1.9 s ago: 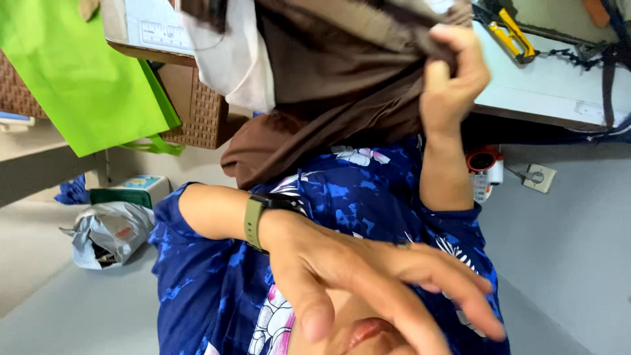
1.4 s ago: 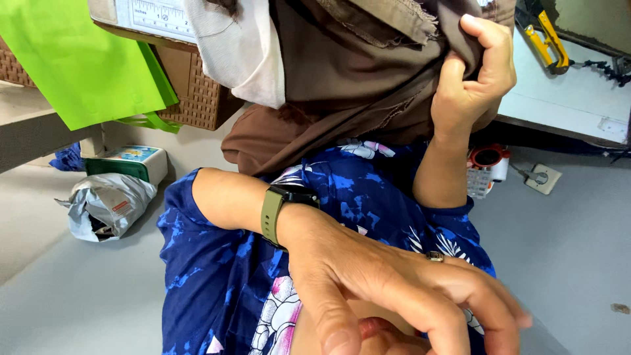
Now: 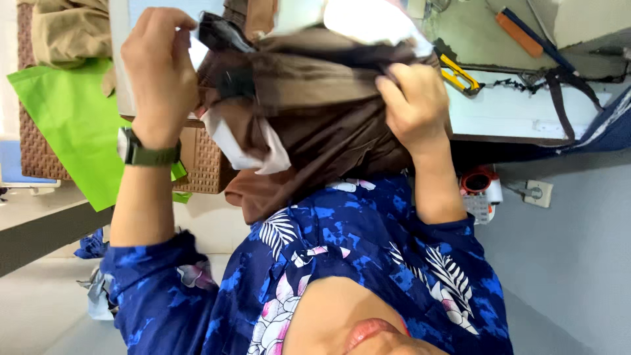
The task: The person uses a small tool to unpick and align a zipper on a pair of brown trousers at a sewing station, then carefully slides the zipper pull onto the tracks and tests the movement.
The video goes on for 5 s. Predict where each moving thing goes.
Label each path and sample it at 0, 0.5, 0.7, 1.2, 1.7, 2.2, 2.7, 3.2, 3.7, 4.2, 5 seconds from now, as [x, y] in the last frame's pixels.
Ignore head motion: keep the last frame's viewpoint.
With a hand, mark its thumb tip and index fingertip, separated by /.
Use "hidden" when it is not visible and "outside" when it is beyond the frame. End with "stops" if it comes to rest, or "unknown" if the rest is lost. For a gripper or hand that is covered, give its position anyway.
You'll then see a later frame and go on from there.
brown trousers: [320, 99] [321, 86] [324, 81] [317, 70] [319, 72] [318, 77] [319, 77] [317, 78] [316, 81] [315, 78] [322, 83]
left hand: [175, 33]/[179, 26] [323, 100]/[323, 77] [322, 104]/[321, 77] [323, 99]/[333, 90] [322, 102]/[333, 97] [337, 105]/[333, 95] [327, 97]/[323, 94] [318, 82]/[315, 81] [323, 82]/[318, 83] [329, 83]/[336, 85] [343, 69]/[343, 58]
right hand: [391, 91]/[389, 81] [381, 98]/[380, 82] [371, 93]/[372, 79] [359, 101]/[359, 101] [359, 115]/[358, 109] [345, 125]/[339, 117] [343, 89]/[345, 80] [366, 75]/[365, 70] [355, 89]/[357, 76] [340, 91]/[352, 80] [377, 71]/[378, 62]

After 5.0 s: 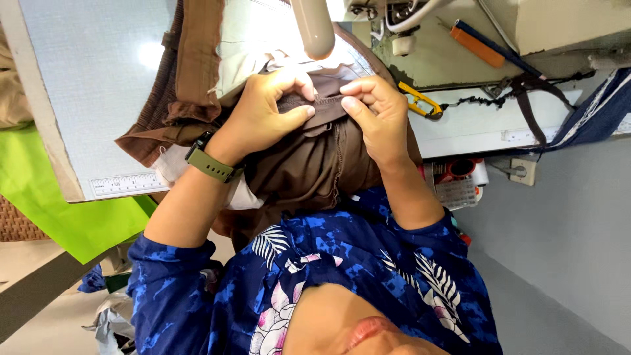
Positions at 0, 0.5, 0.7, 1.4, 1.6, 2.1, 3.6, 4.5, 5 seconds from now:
brown trousers: [291, 123] [285, 125] [286, 128] [283, 128] [285, 127] [284, 126] [277, 134] [272, 130] [267, 135]
left hand: [309, 109]/[307, 99] [312, 117]/[309, 102] [306, 117]/[307, 110] [310, 114]/[306, 107] [308, 119]/[303, 113] [304, 133]/[310, 123] [265, 128]/[261, 121] [201, 153]/[184, 126] [221, 156]/[211, 124]
right hand: [346, 100]/[346, 91] [339, 112]/[341, 90] [342, 109]/[346, 93] [328, 136]/[319, 133] [336, 114]/[333, 103] [328, 130]/[330, 133] [319, 124]/[321, 109] [340, 127]/[327, 129] [327, 144]/[338, 142]

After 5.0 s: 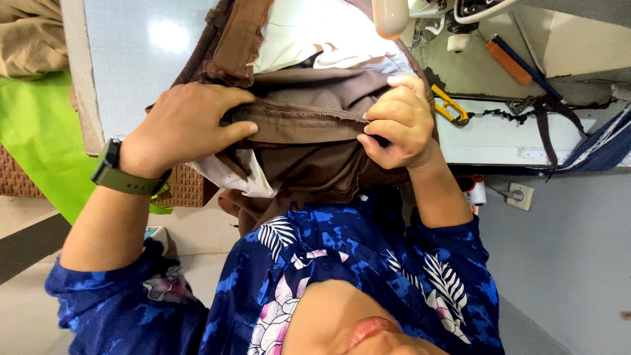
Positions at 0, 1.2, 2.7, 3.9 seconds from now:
brown trousers: [301, 113] [319, 103] [324, 94] [320, 100]
left hand: [251, 129]/[244, 95] [317, 141]/[331, 129] [331, 124]/[341, 116] [345, 115]/[344, 100]
right hand: [360, 131]/[373, 130] [359, 138]/[357, 136] [365, 121]/[366, 120] [428, 109]/[437, 93]

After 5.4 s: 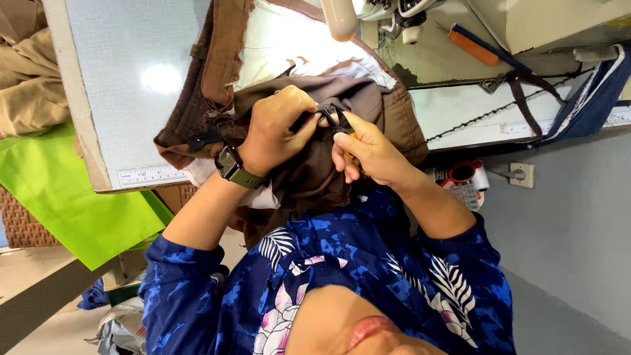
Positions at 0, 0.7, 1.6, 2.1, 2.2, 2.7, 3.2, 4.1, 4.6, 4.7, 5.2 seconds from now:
yellow thread snips: [347, 140] [350, 133] [348, 135] [348, 135] [348, 135] [348, 135] [356, 128] [361, 125] [370, 102] [374, 101] [341, 172]
left hand: [315, 115]/[310, 108] [316, 118]/[315, 114] [315, 117]/[316, 114] [320, 117]/[317, 115] [321, 117]/[317, 115] [320, 121]/[321, 118] [320, 121]/[320, 117] [313, 111]/[315, 100] [312, 120]/[312, 104] [308, 118]/[309, 105] [310, 128]/[316, 122]
right hand: [338, 136]/[321, 126] [341, 128]/[324, 127] [339, 135]/[320, 126] [339, 135]/[320, 127] [339, 135]/[320, 127] [343, 128]/[328, 126] [348, 111]/[347, 97] [344, 127]/[353, 110] [347, 111]/[347, 112] [349, 108]/[347, 106] [329, 139]/[332, 132]

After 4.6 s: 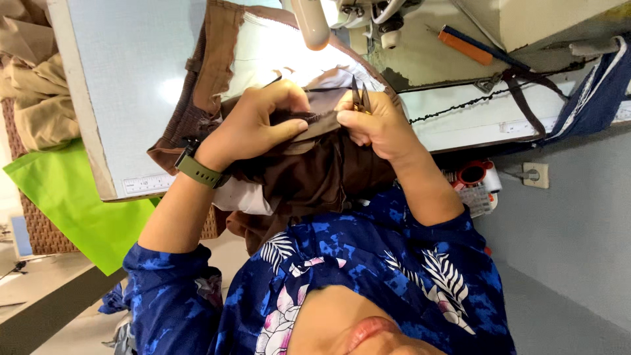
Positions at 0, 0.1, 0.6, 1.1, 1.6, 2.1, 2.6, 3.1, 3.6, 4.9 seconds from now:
yellow thread snips: [361, 105] [365, 104] [333, 173] [340, 123] [352, 109] [346, 136] [359, 100] [330, 137] [330, 136] [347, 116]
left hand: [304, 124]/[304, 108] [301, 122]/[301, 109] [303, 132]/[309, 125] [306, 134]/[300, 127] [299, 135]/[293, 129] [317, 157]/[303, 144] [305, 130]/[301, 125] [298, 142]/[295, 137] stops
right hand: [341, 114]/[341, 116] [343, 112]/[341, 110] [323, 142]/[324, 135] [327, 124]/[327, 110] [329, 117]/[329, 115] [323, 141]/[324, 133] [346, 111]/[347, 93] [329, 144]/[322, 132] [328, 143]/[324, 141] [327, 117]/[328, 114]

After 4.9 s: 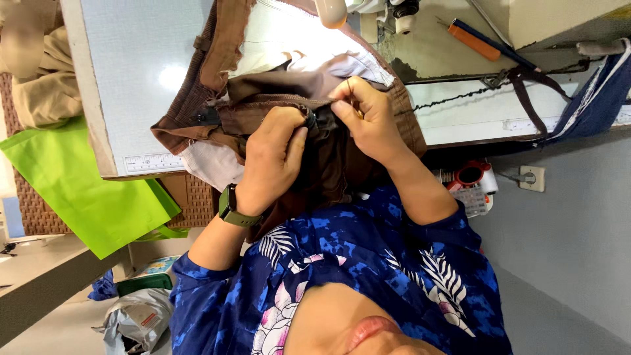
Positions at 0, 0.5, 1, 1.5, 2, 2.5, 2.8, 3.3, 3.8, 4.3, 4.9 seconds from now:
yellow thread snips: [354, 104] [365, 99] [364, 93] [360, 91] [365, 110] [336, 129] [335, 130] [331, 129] [354, 111] [353, 100] [361, 87]
left hand: [304, 129]/[303, 120] [313, 131]/[304, 121] [316, 118]/[311, 113] [302, 124]/[304, 122] [304, 132]/[305, 125] [305, 138]/[305, 131] [307, 140]/[306, 133] [310, 141]/[308, 134] [311, 143]/[309, 136] [323, 133]/[314, 133] [311, 123]/[305, 122]
right hand: [333, 104]/[334, 101] [344, 109]/[343, 106] [344, 103]/[342, 103] [342, 103]/[343, 108] [355, 113]/[346, 103] [335, 136]/[335, 124] [332, 137]/[334, 126] [329, 130]/[327, 135] [337, 126]/[338, 103] [329, 98]/[335, 100] [343, 99]/[344, 79]

